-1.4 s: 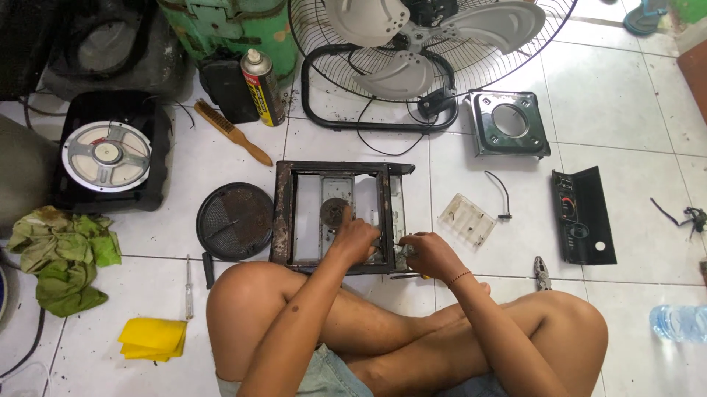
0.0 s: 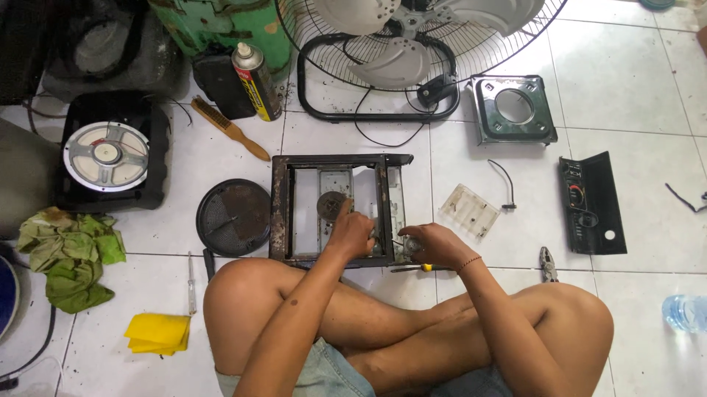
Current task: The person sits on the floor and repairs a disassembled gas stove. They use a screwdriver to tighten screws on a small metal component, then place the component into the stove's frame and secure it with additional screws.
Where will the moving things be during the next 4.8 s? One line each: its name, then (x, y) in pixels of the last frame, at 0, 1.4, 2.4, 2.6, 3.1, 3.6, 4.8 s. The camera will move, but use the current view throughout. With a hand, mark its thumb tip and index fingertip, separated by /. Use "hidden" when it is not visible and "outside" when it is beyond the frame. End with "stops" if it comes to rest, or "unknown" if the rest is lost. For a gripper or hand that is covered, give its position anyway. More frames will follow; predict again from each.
left hand: (373, 240)/(366, 234) (378, 264)/(376, 251) (379, 266)/(382, 252) (379, 266)/(383, 252) (379, 267)/(384, 249) (379, 265)/(382, 253) (374, 260)/(377, 222)
right hand: (416, 256)/(403, 236) (409, 232)/(406, 221) (408, 238)/(408, 227) (410, 241)/(405, 219) (420, 243)/(395, 235) (405, 248)/(397, 230) (399, 238)/(398, 230)

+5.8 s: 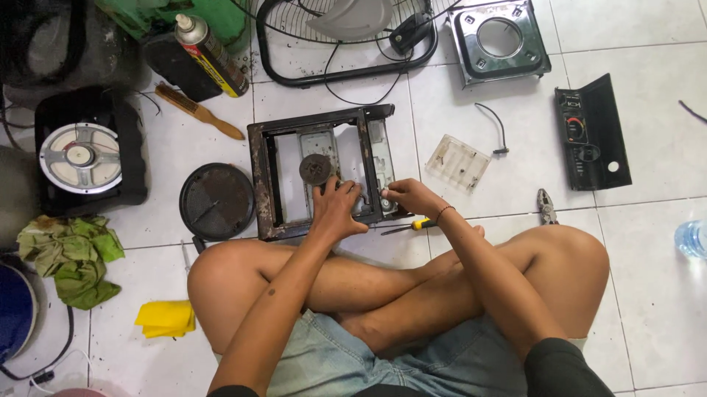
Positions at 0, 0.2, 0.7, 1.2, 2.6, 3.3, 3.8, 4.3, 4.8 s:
small screw: hidden hidden hidden hidden hidden hidden hidden (428, 143) (405, 142)
left hand: (362, 227)/(358, 187) (366, 227)/(359, 186) (369, 227)/(360, 183) (382, 217)/(387, 198) (377, 207)/(386, 198) (384, 181)/(384, 134) (376, 170)/(369, 137) (366, 154)/(363, 132) (366, 156)/(363, 133)
right hand: (385, 194)/(392, 203) (386, 191)/(394, 201) (386, 192)/(394, 202) (388, 191)/(396, 200) (382, 183)/(392, 191) (464, 173)/(463, 167) (471, 161)/(469, 162) (432, 143)/(425, 143) (405, 140)/(399, 140)

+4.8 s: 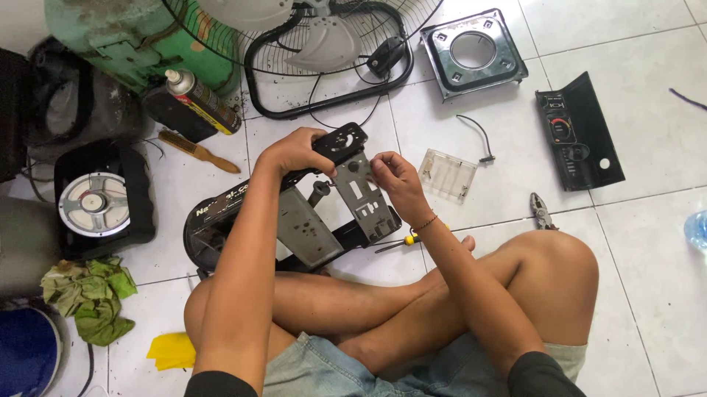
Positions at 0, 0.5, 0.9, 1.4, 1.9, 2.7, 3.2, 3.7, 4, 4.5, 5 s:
small screw: (374, 161) (376, 162) (375, 162) (375, 162) (375, 163) (357, 164) (354, 167) stops
left hand: (338, 178)/(336, 156) (343, 181)/(341, 160) (342, 182)/(342, 159) (349, 179)/(342, 155) (349, 178)/(342, 154) (339, 165)/(324, 140) (343, 167)/(327, 142) stops
right hand: (374, 159)/(369, 160) (378, 163)/(373, 162) (377, 163)/(372, 164) (376, 163)/(372, 164) (374, 162)/(371, 165) (359, 166)/(358, 162) (360, 167)/(358, 163) (355, 168)/(355, 164) stops

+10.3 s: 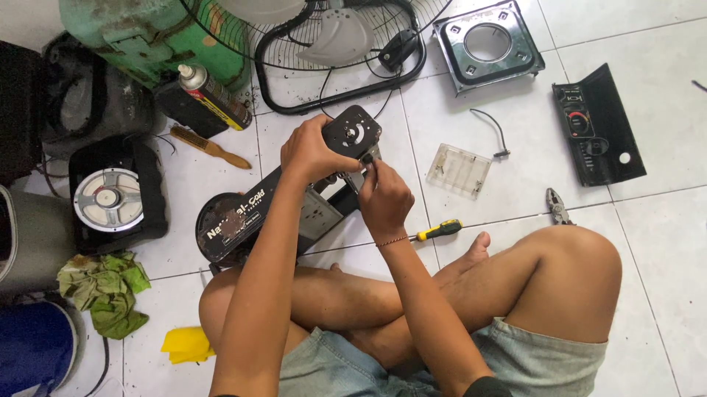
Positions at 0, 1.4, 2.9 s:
yellow and black screwdriver: (430, 233) (430, 233) (419, 211)
right hand: (372, 165)/(372, 164) (373, 170)/(376, 164) (435, 222)/(429, 216)

